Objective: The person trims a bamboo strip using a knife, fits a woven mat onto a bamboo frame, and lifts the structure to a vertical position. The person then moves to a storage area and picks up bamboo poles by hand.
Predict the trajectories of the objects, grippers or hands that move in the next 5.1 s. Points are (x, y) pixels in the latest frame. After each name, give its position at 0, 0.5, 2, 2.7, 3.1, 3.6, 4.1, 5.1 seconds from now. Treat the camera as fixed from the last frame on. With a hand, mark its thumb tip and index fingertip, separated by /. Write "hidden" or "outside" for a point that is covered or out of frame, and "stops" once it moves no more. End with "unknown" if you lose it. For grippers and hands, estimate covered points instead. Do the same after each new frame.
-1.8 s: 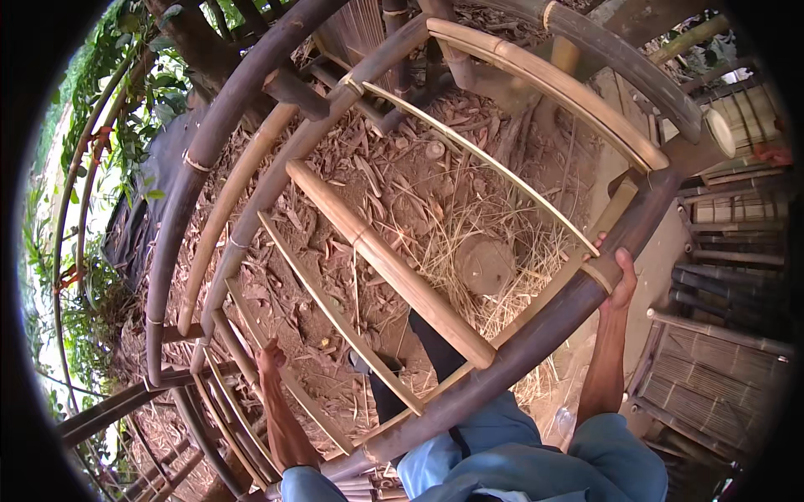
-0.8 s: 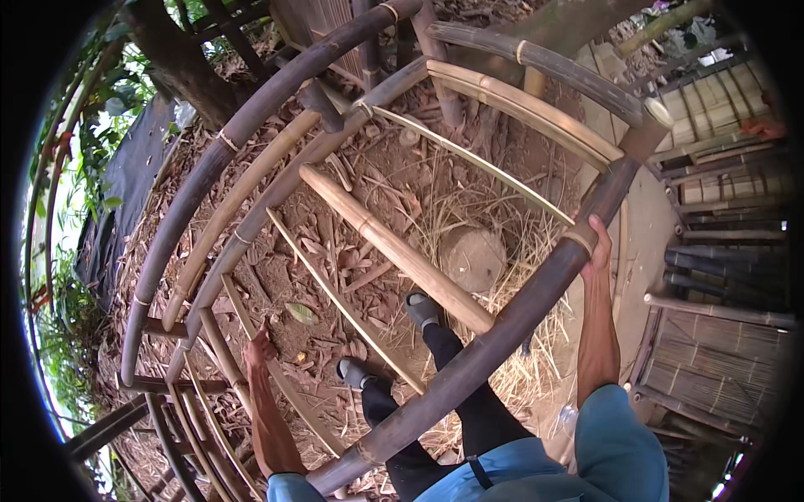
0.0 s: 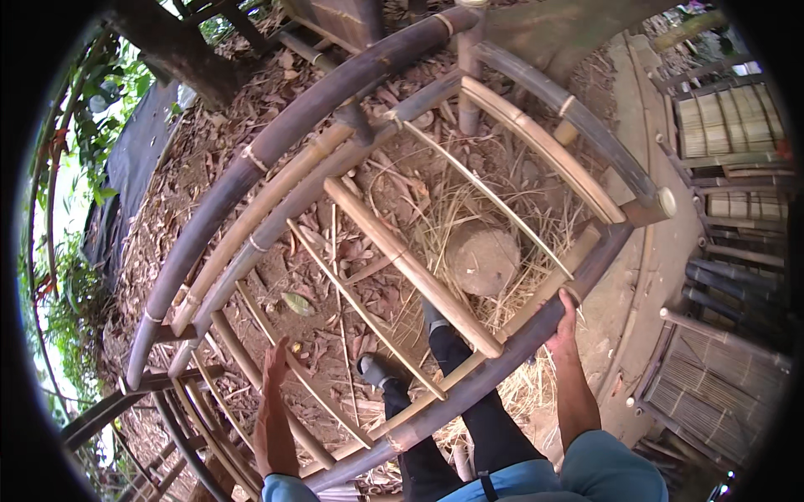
bamboo bench frame: (358, 307) (369, 307) (334, 294) (338, 261) (359, 258) (334, 251) (334, 251) (359, 239)
left hand: (281, 335)/(283, 349) (253, 213)/(235, 173) (174, 296)/(144, 270) (175, 244)/(154, 213) (214, 207)/(189, 178) (349, 299)/(341, 280) (327, 350)/(319, 348) (223, 199)/(201, 186)
right hand: (565, 289)/(551, 296) (567, 299)/(556, 302) (473, 324)/(462, 319) (464, 300)/(460, 302) (469, 301)/(471, 301) (470, 376)/(470, 380) (491, 325)/(495, 323) (471, 312)/(459, 309)

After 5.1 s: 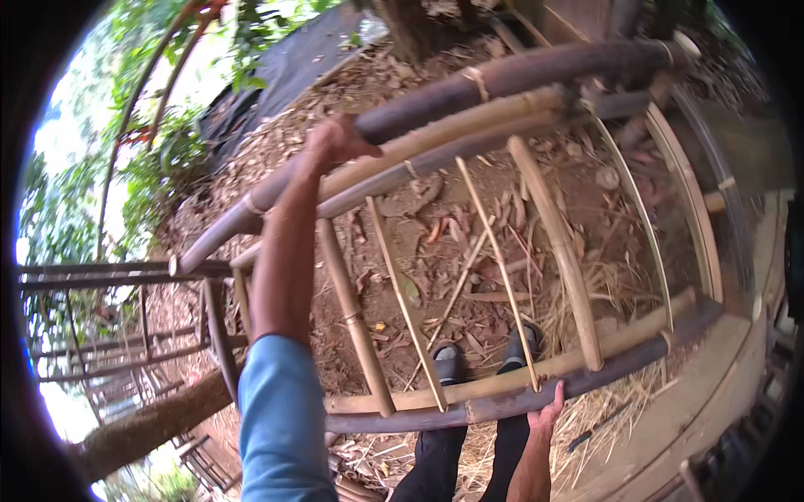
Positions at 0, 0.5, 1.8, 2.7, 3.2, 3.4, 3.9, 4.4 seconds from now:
bamboo bench frame: (498, 264) (450, 277) (399, 290) (359, 256) (373, 268) stops
left hand: (379, 157)/(353, 129) (290, 171)/(265, 143) (240, 208)/(227, 195) (233, 205)/(216, 190) (274, 202)/(252, 193) (381, 318)/(381, 323) (405, 371)/(402, 374) (453, 391)/(450, 386)
right hand: (563, 383)/(552, 374) (527, 394)/(519, 391) (492, 396)/(486, 388) (446, 339)/(460, 344) (474, 345)/(485, 338) (538, 384)/(536, 382) (498, 487)/(492, 488) (527, 460)/(522, 460)

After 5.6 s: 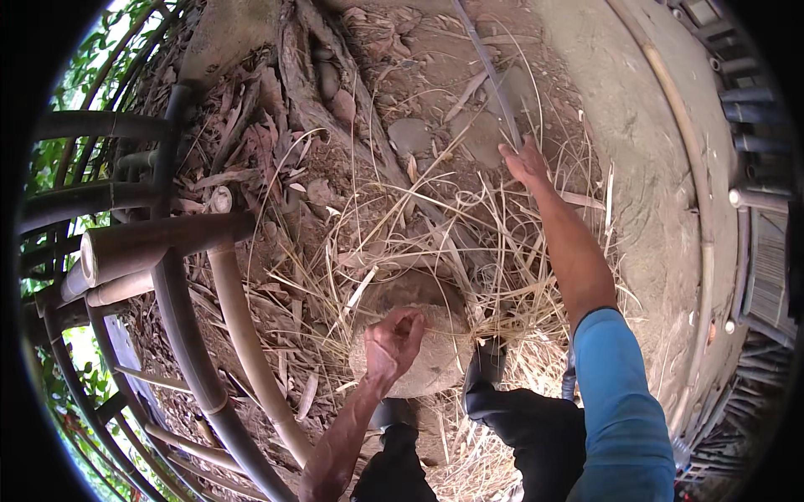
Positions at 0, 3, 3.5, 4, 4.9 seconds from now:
long thin bamboo strip: (480, 53) outside outside outside outside
left hand: (419, 319)/(418, 315) outside outside outside outside

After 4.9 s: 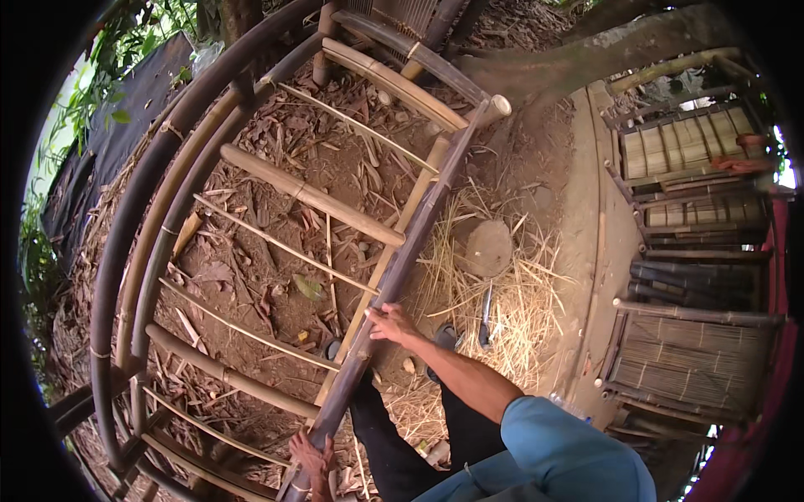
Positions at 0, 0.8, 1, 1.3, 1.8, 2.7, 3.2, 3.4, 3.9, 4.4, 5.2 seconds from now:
long thin bamboo strip: (387, 289) (367, 279) (368, 265) (425, 237) (672, 153) (760, 251) (736, 224) (731, 208) (750, 208) (748, 220) (745, 243)
left hand: (328, 438)/(307, 431) (324, 397)/(305, 392) (340, 368)/(322, 371) (381, 346)/(364, 362) (634, 257)/(611, 273) (740, 269)/(732, 272) (716, 241)/(711, 243) (713, 233)/(709, 235) (734, 228)/(731, 231) (743, 228)/(738, 229) (732, 253)/(729, 254)
right hand: (366, 309)/(371, 316) (347, 301)/(358, 312) (351, 283)/(346, 302) (432, 252)/(414, 262) (565, 337)/(551, 342) (541, 394)/(535, 398) (616, 345)/(612, 348) (652, 333)/(648, 334) (640, 335)/(634, 341) (675, 288)/(673, 291) (717, 295)/(716, 299)

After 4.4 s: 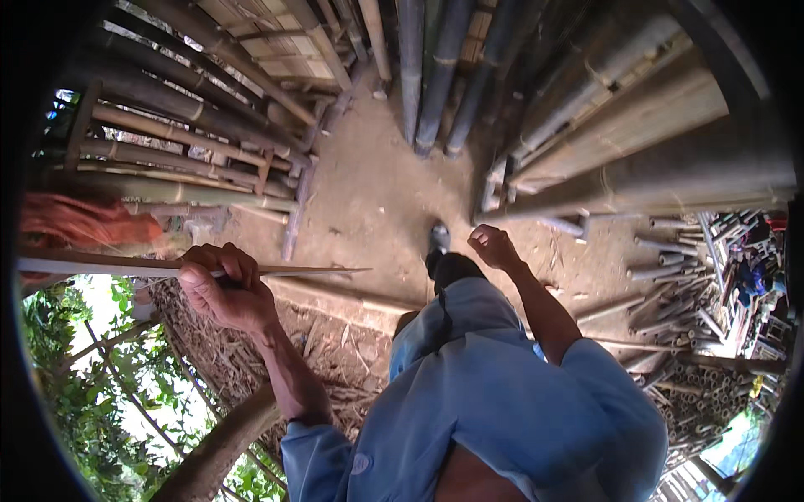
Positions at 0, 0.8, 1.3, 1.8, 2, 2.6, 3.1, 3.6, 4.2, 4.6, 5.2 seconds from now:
long thin bamboo strip: (132, 266) hidden outside outside outside (392, 38) (415, 6) outside outside outside outside
thick dark bamboo pole: (487, 69) (487, 69) outside outside outside outside outside outside outside outside outside
left hand: (190, 271)/(220, 259) outside outside outside (426, 22)/(427, 26) (404, 77)/(405, 77) (420, 87)/(419, 85) (426, 91)/(422, 85) (436, 102)/(433, 103) (434, 94)/(424, 74) (427, 97)/(420, 84)
right hand: (476, 240)/(480, 240) outside outside outside outside outside outside outside (431, 4)/outside (429, 7)/outside (428, 3)/outside

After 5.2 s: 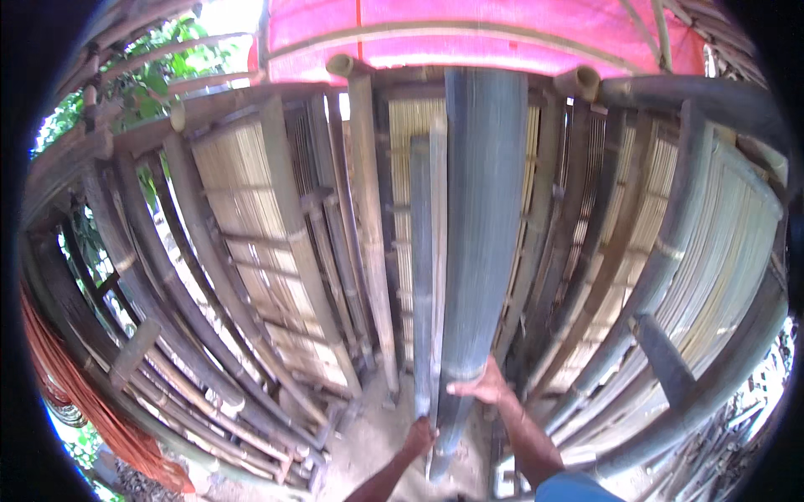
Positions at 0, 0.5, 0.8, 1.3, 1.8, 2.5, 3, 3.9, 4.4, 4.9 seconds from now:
long thin bamboo strip: (437, 301) (455, 301) (461, 299) (462, 333) (470, 338) (475, 287) (466, 277) (402, 272) (373, 277) (378, 292)
thick dark bamboo pole: (470, 351) (473, 347) (476, 341) (475, 332) (480, 332) (479, 316) (485, 296) (509, 275) stops
left hand: (436, 431)/(429, 420) (435, 426)/(438, 410) (440, 416)/(442, 395) (437, 410)/(442, 391) (443, 413)/(444, 397) (443, 403)/(443, 398) (447, 393)/(440, 394) (417, 378)/(416, 377) (403, 385)/(404, 384) (404, 380)/(405, 379)
right hand: (448, 389)/(456, 351) (453, 382)/(458, 352) (457, 369)/(464, 341) (455, 354)/(461, 332) (460, 353)/(469, 338) (456, 348)/(469, 324) (464, 324)/(485, 299) (479, 256)/(503, 236) (453, 226)/(476, 208) (476, 245)/(509, 236)

